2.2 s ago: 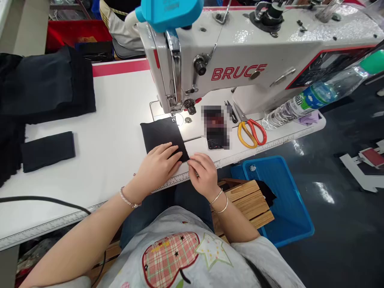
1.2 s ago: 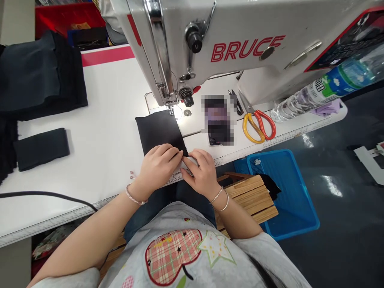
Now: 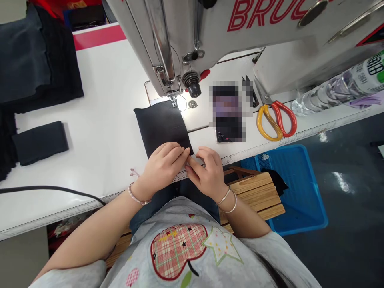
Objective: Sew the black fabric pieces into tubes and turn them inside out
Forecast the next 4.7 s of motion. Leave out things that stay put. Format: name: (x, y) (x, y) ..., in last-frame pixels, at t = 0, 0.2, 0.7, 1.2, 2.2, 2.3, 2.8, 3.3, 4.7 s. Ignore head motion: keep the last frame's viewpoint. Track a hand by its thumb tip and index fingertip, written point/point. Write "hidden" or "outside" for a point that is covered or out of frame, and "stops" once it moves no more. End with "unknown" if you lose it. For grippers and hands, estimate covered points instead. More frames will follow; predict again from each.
black fabric piece: (162, 130) (162, 131) (162, 131) (163, 128) (159, 121) (159, 120) (155, 111) (152, 105) (151, 104)
left hand: (184, 158)/(191, 151) (184, 158)/(192, 153) (185, 161)/(193, 155) (181, 163)/(190, 155) (177, 152)/(184, 144) (177, 150)/(182, 142) (175, 140)/(181, 134) (173, 131)/(178, 128) (172, 128)/(175, 130)
right hand: (188, 166)/(186, 159) (188, 166)/(186, 159) (193, 165)/(188, 157) (190, 163)/(187, 154) (184, 157)/(183, 144) (183, 155)/(183, 142) (179, 148)/(180, 134) (176, 138)/(179, 128) (181, 135)/(180, 129)

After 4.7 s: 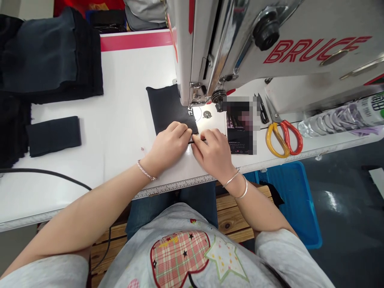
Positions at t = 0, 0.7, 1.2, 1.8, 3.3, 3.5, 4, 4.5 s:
black fabric piece: (170, 111) (170, 110) (169, 108) (166, 98) (162, 90) (161, 90) (156, 96) (142, 119)
left hand: (187, 136)/(188, 137) (186, 140)/(192, 135) (186, 140)/(193, 133) (184, 130)/(190, 126) (181, 127)/(182, 125) (183, 128)/(182, 125) (173, 127)/(180, 131) (180, 126)/(180, 133)
right hand: (195, 143)/(193, 137) (197, 141)/(194, 133) (192, 139)/(194, 131) (186, 134)/(192, 124) (186, 133)/(194, 130) (186, 133)/(193, 129) (187, 133)/(192, 123) (188, 131)/(192, 122)

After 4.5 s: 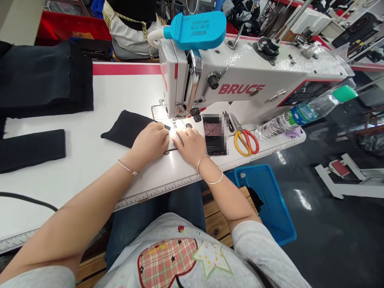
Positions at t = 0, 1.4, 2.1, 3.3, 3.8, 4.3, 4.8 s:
black fabric piece: (133, 130) (133, 130) (119, 134) (119, 134) (131, 134) (120, 142) (118, 144)
left hand: (167, 135)/(167, 141) (167, 137)/(170, 133) (166, 114)/(174, 96) (172, 111)/(173, 114) (167, 142)/(174, 132) (163, 148)/(168, 139) (158, 151)/(163, 142)
right hand: (174, 139)/(176, 132) (176, 138)/(177, 132) (175, 138)/(176, 133) (176, 139)/(177, 136) (232, 125)/(229, 125) (235, 123)/(234, 125) unknown

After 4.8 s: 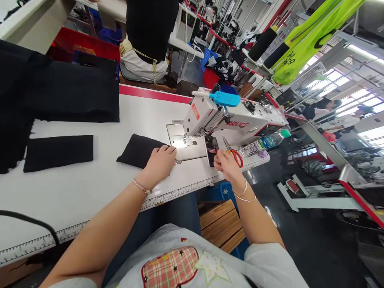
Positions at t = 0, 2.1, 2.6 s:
black fabric piece: (143, 152) (146, 148) (153, 148)
left hand: (174, 161)/(176, 154) (164, 164)/(177, 160) (172, 168)/(174, 169)

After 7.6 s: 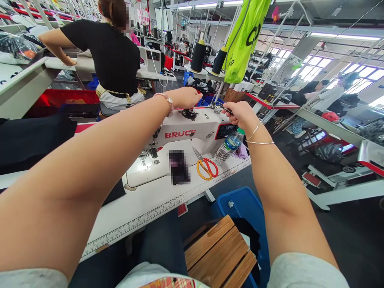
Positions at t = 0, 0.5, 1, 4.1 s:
small black thread snips: (227, 110) (213, 108) (199, 160) (189, 156)
left hand: (202, 95)/(195, 104) (201, 97)/(196, 98) (164, 149)/(170, 154) (89, 213)/(97, 209)
right hand: (222, 107)/(223, 110) (212, 106)/(213, 111) (197, 160)/(198, 161) unknown

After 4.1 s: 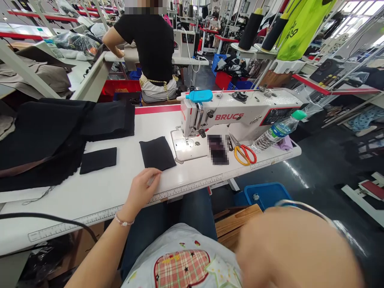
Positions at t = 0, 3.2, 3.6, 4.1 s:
black fabric piece: (157, 154) (147, 134) (151, 137) (146, 133)
left hand: (158, 174)/(162, 172) (145, 130)/(127, 113) (146, 128)/(134, 110) (148, 128)/(128, 105)

